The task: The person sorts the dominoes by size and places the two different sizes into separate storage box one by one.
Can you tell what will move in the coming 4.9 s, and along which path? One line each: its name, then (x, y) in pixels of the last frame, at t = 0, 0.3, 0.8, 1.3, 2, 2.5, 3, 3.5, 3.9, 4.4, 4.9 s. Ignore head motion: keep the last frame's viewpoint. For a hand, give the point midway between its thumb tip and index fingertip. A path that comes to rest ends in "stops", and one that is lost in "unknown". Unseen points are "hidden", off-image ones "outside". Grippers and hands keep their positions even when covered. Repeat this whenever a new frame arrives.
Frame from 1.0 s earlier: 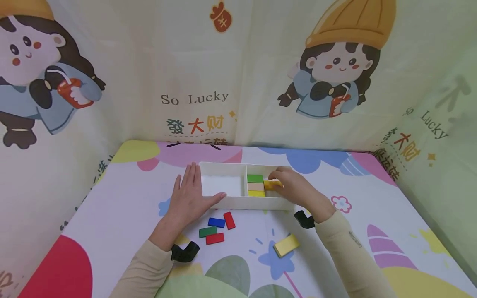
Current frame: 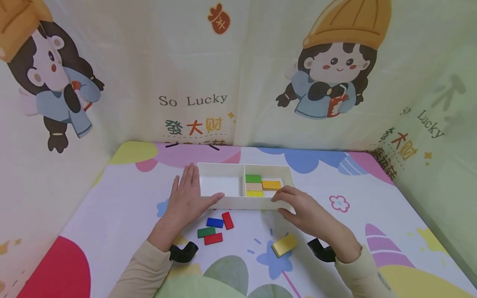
large pale yellow domino: (284, 245) (284, 245) (284, 245) (283, 246) (283, 245) (282, 242) (280, 238) (281, 222) (284, 207) (281, 193) (278, 187)
right hand: (277, 210) (279, 215) (280, 232) (278, 240) (280, 249) (278, 248) (277, 244) (278, 229) (279, 214) (277, 197) (274, 190)

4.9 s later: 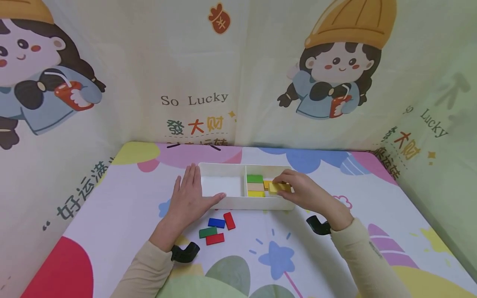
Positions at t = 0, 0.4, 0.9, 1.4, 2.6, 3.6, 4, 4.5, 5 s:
right hand: (276, 191) (274, 191) (272, 192) (270, 193) (268, 191) (267, 190) (272, 187) (279, 185) (282, 181)

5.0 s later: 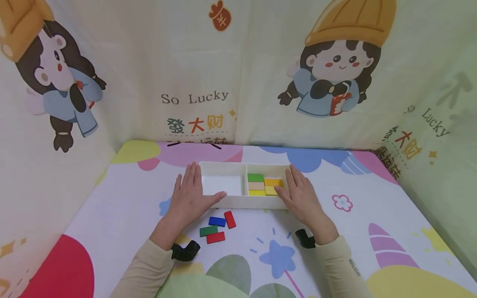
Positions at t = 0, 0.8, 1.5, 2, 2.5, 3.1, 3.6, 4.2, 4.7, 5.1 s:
small red domino: (230, 219) (230, 219) (230, 219) (232, 221) (235, 227) (237, 225) (238, 227) (239, 223) stops

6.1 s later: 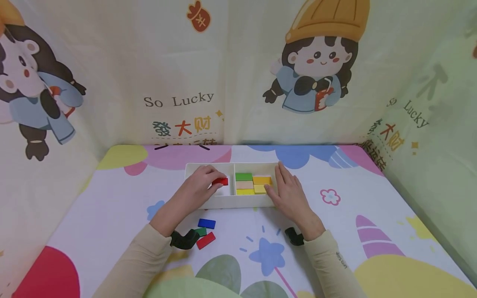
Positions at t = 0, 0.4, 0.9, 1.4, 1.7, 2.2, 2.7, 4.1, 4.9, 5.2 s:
small red domino: (220, 181) (223, 179) (224, 177) (226, 179) (230, 181) (229, 179) stops
left hand: (222, 184) (225, 183) (226, 180) (227, 183) (228, 183) (232, 178) (231, 175) (213, 187) (208, 216) (207, 223)

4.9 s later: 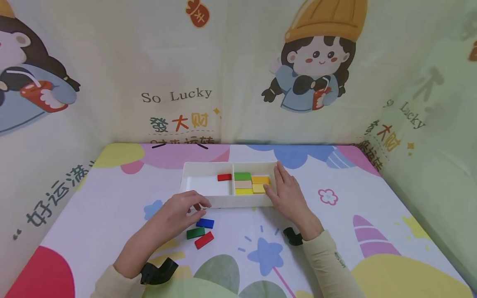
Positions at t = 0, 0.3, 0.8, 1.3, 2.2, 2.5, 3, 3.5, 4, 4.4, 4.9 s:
small blue domino: (205, 223) (205, 223) (205, 222) (206, 220) (207, 219) (207, 219) (207, 219) (208, 216) (211, 208) (211, 197) (212, 187)
left hand: (206, 213) (205, 221) (204, 226) (204, 225) (205, 224) (205, 225) (205, 224) (207, 222) (210, 214) (210, 202) (211, 191)

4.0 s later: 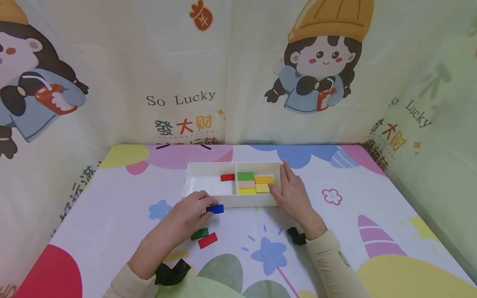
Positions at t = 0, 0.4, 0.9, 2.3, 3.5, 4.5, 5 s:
small blue domino: (215, 209) (216, 198) (217, 187) (225, 182) (230, 182) stops
left hand: (214, 214) (215, 203) (215, 192) (224, 184) (228, 183) (222, 184) (215, 193)

